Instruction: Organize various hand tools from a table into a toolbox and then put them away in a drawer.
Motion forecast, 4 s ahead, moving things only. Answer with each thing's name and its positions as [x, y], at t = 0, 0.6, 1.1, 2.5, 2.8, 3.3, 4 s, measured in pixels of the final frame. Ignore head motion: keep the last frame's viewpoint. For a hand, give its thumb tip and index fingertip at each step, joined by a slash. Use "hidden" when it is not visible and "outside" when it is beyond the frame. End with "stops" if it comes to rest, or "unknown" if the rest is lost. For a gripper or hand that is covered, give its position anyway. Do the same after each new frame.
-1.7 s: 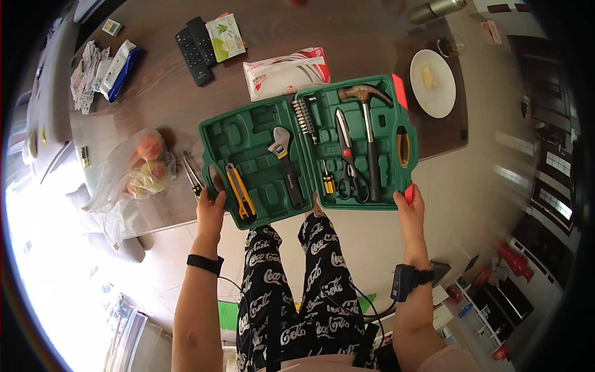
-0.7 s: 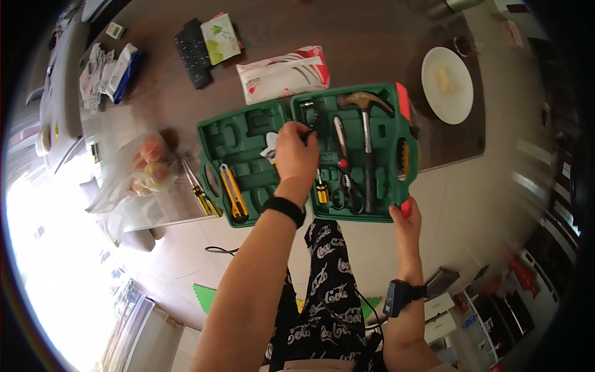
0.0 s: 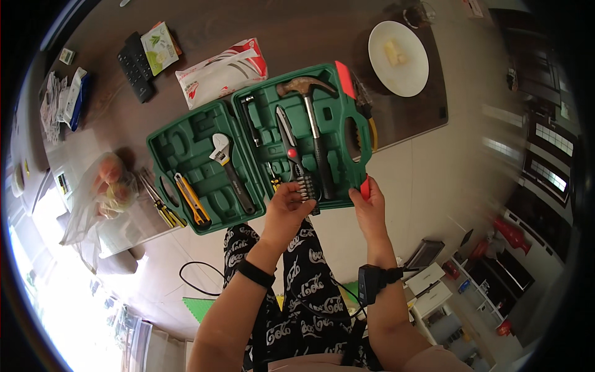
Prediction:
green plastic toolbox: [256, 149] [258, 153] [259, 154] [253, 164] [250, 163] [234, 168] [214, 177]
black screwdriver bit holder: [306, 188] [267, 151] [267, 110] [268, 113] [273, 112] stops
left hand: [312, 204]/[303, 189] [272, 164]/[260, 155] [268, 123]/[256, 114] [258, 147]/[244, 118] [263, 157]/[250, 118] [225, 179]/[209, 152] [194, 205]/[186, 193]
right hand: [351, 189]/[355, 175] [355, 190]/[358, 174] [353, 191]/[356, 177] [340, 236]/[348, 210] [330, 242]/[344, 213] [303, 261]/[316, 222] [259, 273]/[276, 233]

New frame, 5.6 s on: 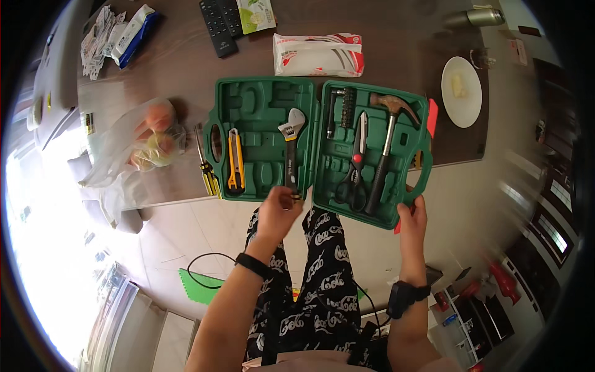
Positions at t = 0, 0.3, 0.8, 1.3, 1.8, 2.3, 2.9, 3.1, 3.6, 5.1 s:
green plastic toolbox: [318, 149] [318, 152] [291, 156] [228, 146] [268, 149] [272, 146] [276, 145] [269, 147] [272, 147] [363, 145]
stubby yellow and black screwdriver: [294, 196] [251, 187] [214, 193] [208, 177] [219, 180] [230, 183] [228, 175] [223, 178] [219, 177] [253, 196]
left hand: [304, 203]/[292, 194] [260, 190]/[247, 185] [219, 194]/[218, 188] [216, 177]/[221, 182] [231, 183]/[246, 191] [236, 176]/[236, 180] [239, 169]/[242, 171] [232, 169]/[236, 172] [232, 171]/[235, 174] [279, 189]/[279, 179]
right hand: [401, 203]/[403, 188] [390, 231]/[401, 207] [311, 245]/[331, 218] [222, 210]/[233, 190] [244, 190]/[247, 181] [243, 193]/[242, 171] [287, 179]/[331, 144] [280, 181]/[324, 144] [286, 181]/[331, 140] [434, 177]/[429, 176]

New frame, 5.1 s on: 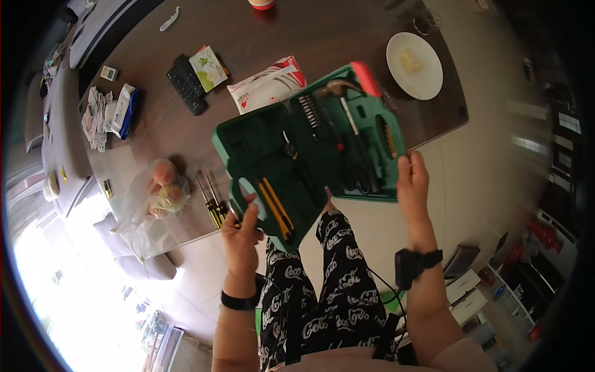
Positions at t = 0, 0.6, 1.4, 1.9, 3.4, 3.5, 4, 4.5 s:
stubby yellow and black screwdriver: [235, 217] [214, 192] hidden hidden hidden hidden hidden hidden
left hand: [255, 207]/[254, 200] [224, 183]/[222, 183] [243, 266]/[240, 255] [314, 278]/[312, 268] [460, 289]/[459, 280] [460, 294]/[456, 288] [454, 308]/[453, 305] [449, 314]/[448, 311]
right hand: [399, 158]/[397, 158] [397, 141]/[392, 147] [373, 312]/[371, 313] [355, 333]/[351, 331] [406, 331]/[405, 328] [412, 327]/[410, 325] [417, 318]/[415, 316] [425, 328]/[426, 327]

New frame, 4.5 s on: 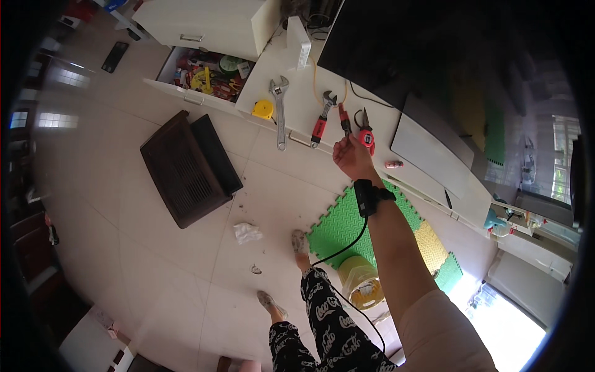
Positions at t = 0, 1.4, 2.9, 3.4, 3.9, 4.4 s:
red and black combination pliers: [345, 123] outside outside stops
right hand: [351, 134]/[345, 139] outside outside outside outside outside

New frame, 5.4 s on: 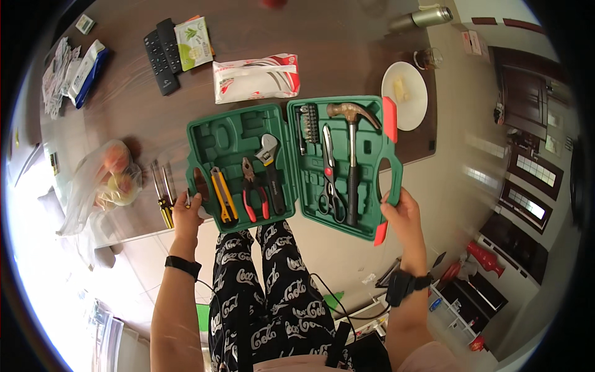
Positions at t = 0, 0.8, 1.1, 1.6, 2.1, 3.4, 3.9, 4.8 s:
green plastic toolbox: [296, 166] [258, 175] [252, 177] [227, 179] [235, 200] [265, 183] [270, 185] [323, 316]
stubby yellow and black screwdriver: [188, 200] [209, 210] [217, 214] [229, 230] [268, 230] [249, 222] [238, 214] [281, 342]
left hand: [200, 192]/[197, 190] [214, 204]/[229, 207] [231, 206]/[231, 208] [245, 227]/[227, 227] [269, 236]/[255, 228] [289, 210]/[275, 196] [276, 204]/[262, 191] [295, 350]/[294, 331]
right hand: [382, 204]/[384, 200] [240, 222]/[240, 215] [237, 221]/[237, 215] [255, 165]/[256, 119] [275, 189]/[274, 170] [288, 263]/[305, 229] [310, 242]/[306, 223] [283, 335]/[315, 321]

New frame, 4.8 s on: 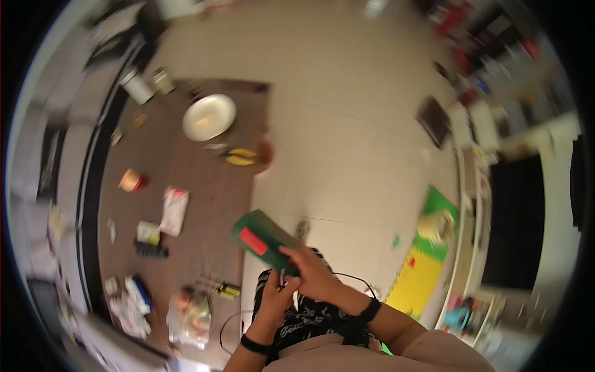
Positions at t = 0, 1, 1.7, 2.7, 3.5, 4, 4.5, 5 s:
green plastic toolbox: [268, 244] outside outside outside outside outside outside [423, 355]
stubby yellow and black screwdriver: [282, 282] hidden [428, 316] [426, 355] outside outside outside outside
left hand: [297, 278]/[291, 269] [372, 268]/[363, 263] [426, 321]/[424, 316] [423, 359]/[421, 357] outside outside outside outside
right hand: [290, 278]/[284, 250] outside outside outside outside outside outside [426, 358]/[425, 358]

